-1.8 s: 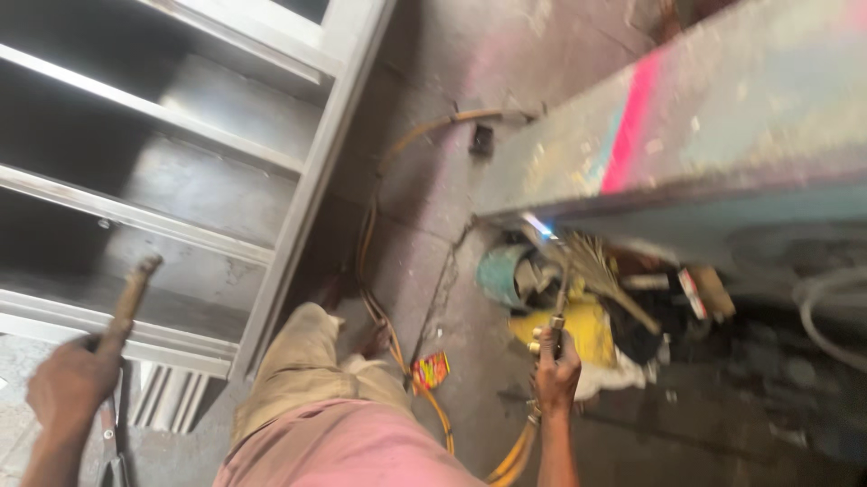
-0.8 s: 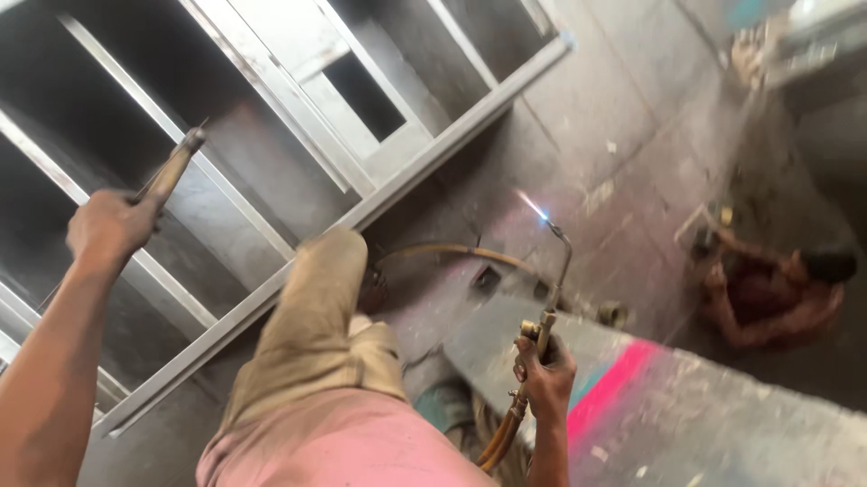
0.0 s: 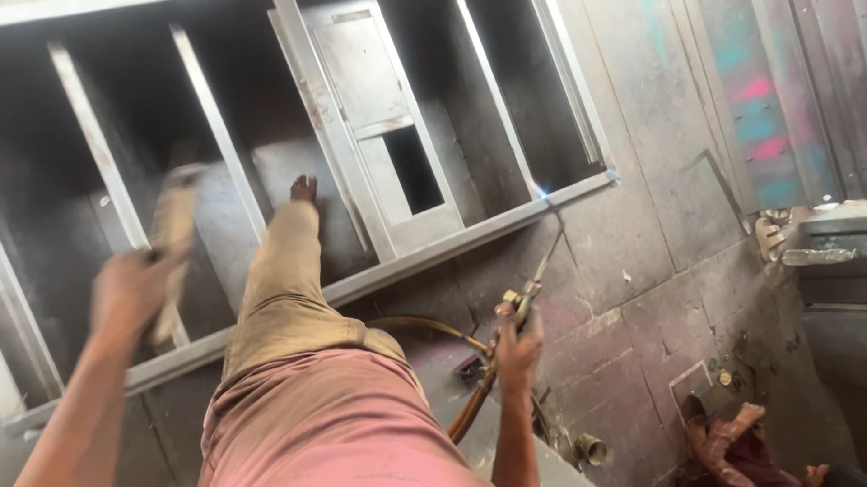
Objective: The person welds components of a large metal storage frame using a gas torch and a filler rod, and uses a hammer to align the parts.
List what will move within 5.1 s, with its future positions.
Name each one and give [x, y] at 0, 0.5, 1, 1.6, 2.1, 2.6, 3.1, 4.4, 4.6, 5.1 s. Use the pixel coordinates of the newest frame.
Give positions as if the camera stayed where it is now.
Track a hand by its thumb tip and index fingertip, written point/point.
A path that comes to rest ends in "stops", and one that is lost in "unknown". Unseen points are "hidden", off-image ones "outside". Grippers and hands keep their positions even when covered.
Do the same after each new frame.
wooden-handled hammer: [173, 230] [313, 126] [288, 130] stops
brass gas torch with orange hoses: [524, 302] [538, 296] [466, 218] [169, 139] [129, 268] [139, 272] [199, 244] [269, 65] [255, 69] [245, 71]
thin copper filler rod: hidden hidden [317, 188] [252, 235] [179, 245] [186, 246] [220, 253] outside outside outside
left hand: [183, 254]/[164, 268] [335, 157]/[332, 162] [294, 154]/[300, 161] [274, 223]/[287, 222] [165, 253]/[180, 251] [172, 258]/[182, 253] [227, 245]/[239, 246] outside outside outside
right hand: [504, 305]/[504, 312] [524, 276]/[531, 278] [453, 225]/[451, 235] [153, 139]/[178, 155] [156, 116]/[171, 107] [153, 140]/[169, 124] [133, 103]/[140, 99] [253, 71]/[270, 86] [240, 75]/[261, 90] [230, 75]/[247, 86]

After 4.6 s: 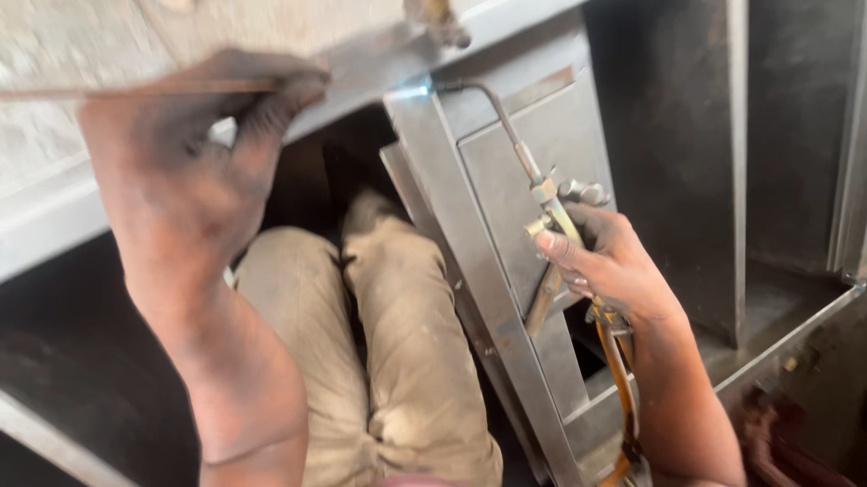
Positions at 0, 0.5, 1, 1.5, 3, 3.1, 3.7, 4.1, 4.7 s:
brass gas torch with orange hoses: [558, 219] [535, 210] [532, 208] [531, 203] stops
thin copper filler rod: [163, 89] [228, 76] [293, 77] hidden hidden hidden hidden hidden hidden
left hand: [304, 93]/[312, 72] [304, 94]/[298, 87] [291, 111]/[286, 105] [292, 115]/[283, 109] [281, 132]/[273, 128] stops
right hand: [540, 237]/[543, 243] [512, 216]/[522, 227] [510, 218]/[517, 226] [508, 212]/[516, 221] [508, 210]/[523, 224] [507, 209]/[526, 225] [504, 210]/[528, 227] [504, 209]/[535, 229] [504, 210]/[528, 228]

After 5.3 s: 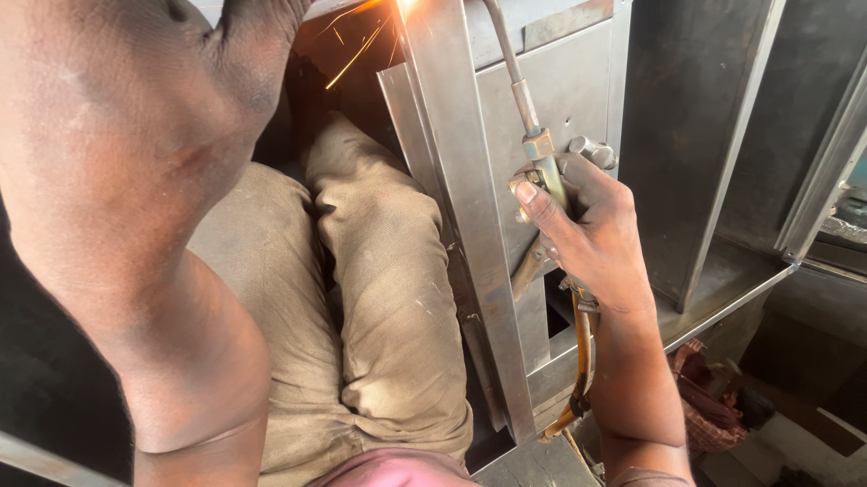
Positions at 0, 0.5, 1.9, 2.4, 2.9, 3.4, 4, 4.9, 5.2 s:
wooden-handled hammer: [530, 264] [530, 264] [530, 264] [530, 264] [530, 264] [530, 264] [592, 181] [370, 49] [401, 52]
brass gas torch with orange hoses: [550, 177] [543, 178] [539, 180] [535, 178] [535, 183] [535, 226] [287, 232] [207, 282] [216, 268]
thin copper filler rod: hidden hidden hidden hidden hidden hidden [319, 304] [279, 314] [288, 310]
left hand: [247, 48]/[227, 39] [250, 40]/[230, 31] [247, 55]/[236, 30] [241, 59]/[242, 20] [227, 65]/[234, 14] [346, 246]/[352, 208] [351, 288]/[370, 252] [300, 325]/[286, 220] [311, 322]/[288, 217]
right hand: [521, 186]/[545, 208] [515, 187]/[534, 209] [511, 188]/[532, 212] [507, 188]/[533, 212] [507, 192]/[520, 207] [504, 260]/[507, 205] [577, 183]/[611, 183] [395, 31]/[381, 29] [422, 39]/[413, 29]

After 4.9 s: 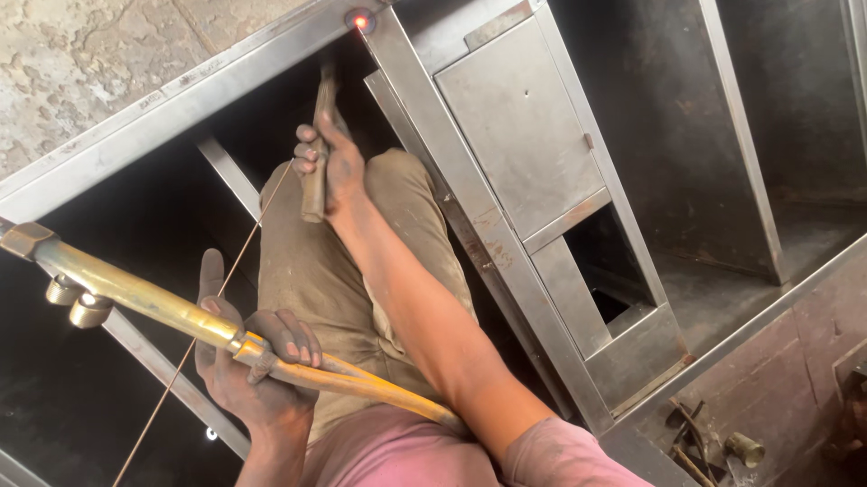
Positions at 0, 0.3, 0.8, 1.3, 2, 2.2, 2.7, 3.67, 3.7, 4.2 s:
wooden-handled hammer: [321, 135] [339, 128] [417, 135] [536, 163] stops
brass gas torch with orange hoses: [142, 298] [146, 289] [134, 303] [416, 224] [398, 169] [410, 166] [406, 166] [403, 163] stops
thin copper filler rod: [206, 318] [212, 315] [206, 312] [417, 257] [78, 125] [114, 139] [128, 137] [133, 149] stops
left hand: [202, 317]/[218, 258] [210, 314]/[218, 256] [195, 324]/[212, 261] [424, 273]/[437, 259] [91, 107]/[93, 100] [146, 113]/[145, 110] [160, 123]/[157, 117] [167, 136]/[163, 124] [167, 136]/[163, 124] [174, 141]/[168, 126]
right hand: [330, 116]/[323, 119] [344, 113]/[340, 109] [425, 181]/[442, 154] [491, 206]/[500, 169] [377, 193]/[389, 167] [386, 188]/[399, 171] [388, 180]/[399, 177] [384, 176]/[394, 171] stops

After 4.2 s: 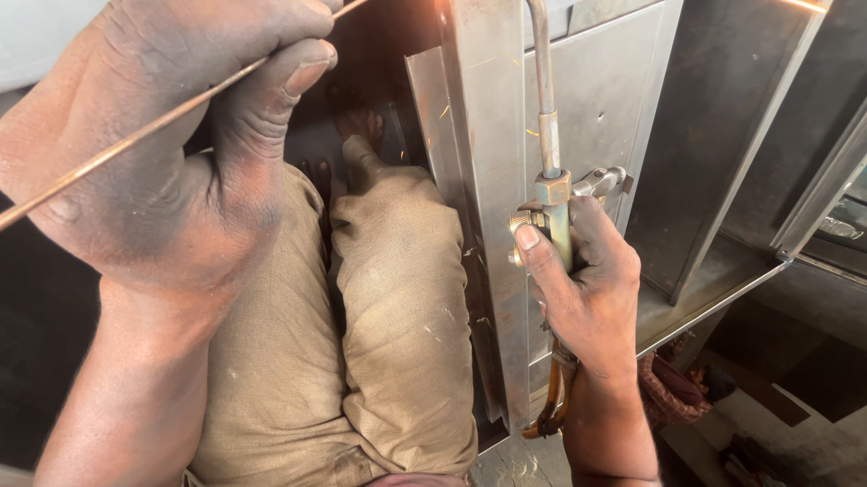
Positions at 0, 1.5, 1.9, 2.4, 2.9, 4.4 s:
brass gas torch with orange hoses: [557, 226] [551, 221] [550, 220] [577, 239] [556, 229] [554, 223]
thin copper filler rod: [183, 108] [176, 107] [168, 111] [120, 96] [67, 79] [59, 91]
left hand: [286, 117]/[279, 71] [280, 127]/[283, 72] [282, 131]/[285, 71] [259, 135]/[258, 68] [250, 132]/[250, 58] [248, 144]/[247, 60]

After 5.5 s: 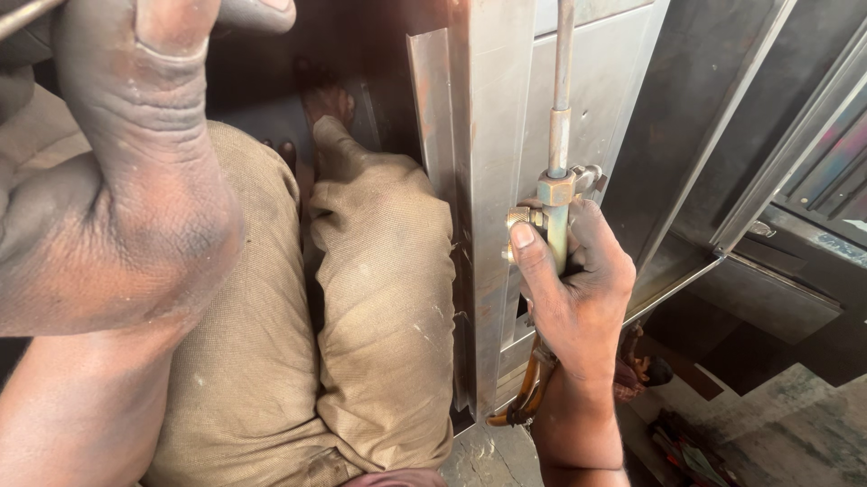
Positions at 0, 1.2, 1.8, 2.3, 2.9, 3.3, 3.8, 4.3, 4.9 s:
wooden-handled hammer: [587, 183] [587, 183] [709, 62] outside [683, 19] [704, 26] [571, 114] [603, 202] [603, 202]
brass gas torch with orange hoses: [557, 226] [402, 292] outside outside outside outside [129, 484] [673, 297] [690, 228]
thin copper filler rod: [27, 14] [365, 349] outside [231, 461] [204, 456] [210, 474] outside [532, 296] hidden
left hand: [324, 165]/[338, 92] [425, 375]/[438, 358] outside/[247, 425] outside/[266, 373] outside/[252, 356] outside/[258, 364] outside/[299, 360] [583, 298]/[589, 262] unknown
right hand: [521, 225]/[529, 210] [673, 344]/[716, 323] [718, 188]/[857, 170] [703, 80]/[757, 43] [718, 72]/[741, 58] [746, 96]/[788, 85] [589, 158]/[619, 121] [686, 314]/[677, 252] [679, 225]/[653, 221]

